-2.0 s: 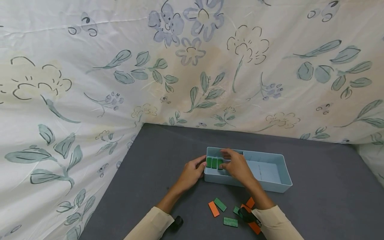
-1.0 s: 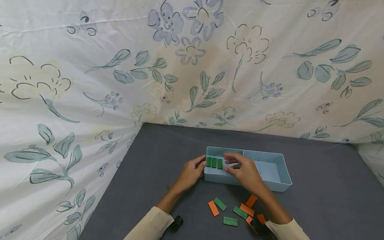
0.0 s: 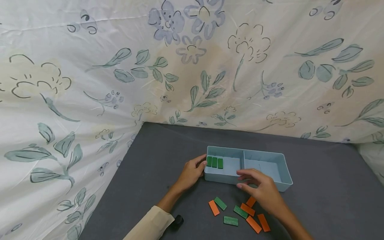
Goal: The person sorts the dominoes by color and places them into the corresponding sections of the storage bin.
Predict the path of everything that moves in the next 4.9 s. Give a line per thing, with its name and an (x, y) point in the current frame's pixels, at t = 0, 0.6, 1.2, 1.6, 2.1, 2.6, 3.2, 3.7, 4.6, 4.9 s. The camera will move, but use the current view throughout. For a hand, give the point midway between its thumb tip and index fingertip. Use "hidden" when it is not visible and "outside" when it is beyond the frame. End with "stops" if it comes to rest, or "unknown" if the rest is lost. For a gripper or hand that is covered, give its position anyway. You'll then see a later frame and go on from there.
green domino: (241, 212) (241, 212) (241, 212) (238, 211) (236, 209) (235, 212) (235, 212) (234, 212) (231, 203) (228, 192)
right hand: (237, 180) (241, 197) (243, 206) (240, 208) (238, 209) (235, 212) (234, 215) (233, 214) (230, 203) (228, 193)

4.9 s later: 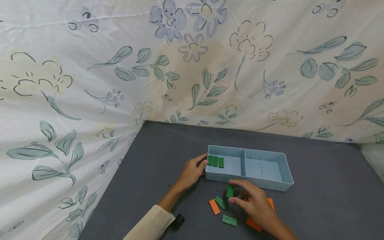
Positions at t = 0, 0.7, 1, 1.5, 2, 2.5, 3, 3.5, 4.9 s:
green domino: (230, 191) (224, 174) (222, 168) (220, 164) (217, 163) (214, 163) (211, 164) (210, 166) (209, 168)
right hand: (230, 192) (224, 173) (222, 168) (219, 164) (218, 160) (214, 161) (211, 162) (210, 163) (215, 162)

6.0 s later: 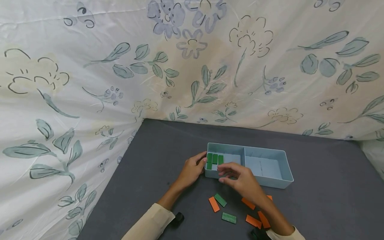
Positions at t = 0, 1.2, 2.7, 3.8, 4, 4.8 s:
green domino: (221, 200) (220, 199) (223, 202) (222, 200) (221, 197) (221, 177)
right hand: (219, 175) (217, 196) (218, 197) (218, 199) (218, 196) (221, 175)

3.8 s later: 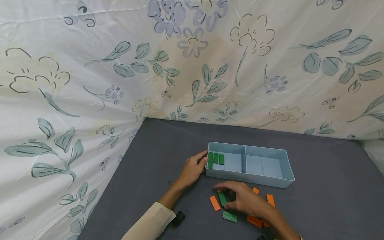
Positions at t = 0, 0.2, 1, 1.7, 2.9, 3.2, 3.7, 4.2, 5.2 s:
green domino: (223, 199) (222, 197) (222, 176) (222, 163) (217, 160) (216, 161) (216, 163) (215, 165) (215, 166)
right hand: (219, 198) (219, 195) (222, 175) (223, 162) (218, 158) (217, 159) (217, 161) (216, 161) (222, 159)

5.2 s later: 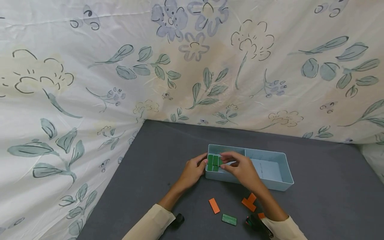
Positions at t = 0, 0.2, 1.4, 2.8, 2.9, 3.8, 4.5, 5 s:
green domino: (229, 219) (229, 219) (229, 219) (228, 222) (228, 222) (227, 223) (225, 212) (226, 196)
right hand: (222, 161) (224, 164) (230, 185) (231, 220) (230, 221) (224, 225) (223, 212) (225, 195)

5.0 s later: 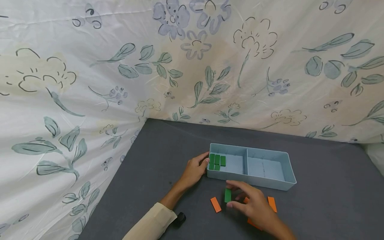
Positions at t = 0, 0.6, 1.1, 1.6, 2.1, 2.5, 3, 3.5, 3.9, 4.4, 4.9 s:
green domino: (228, 195) (228, 177) (226, 169) (225, 162) (224, 162) (224, 164) (224, 166) (223, 168) stops
right hand: (227, 194) (228, 178) (227, 169) (226, 162) (225, 160) (224, 160) (225, 164) (224, 165) (225, 163) (229, 160) (239, 167)

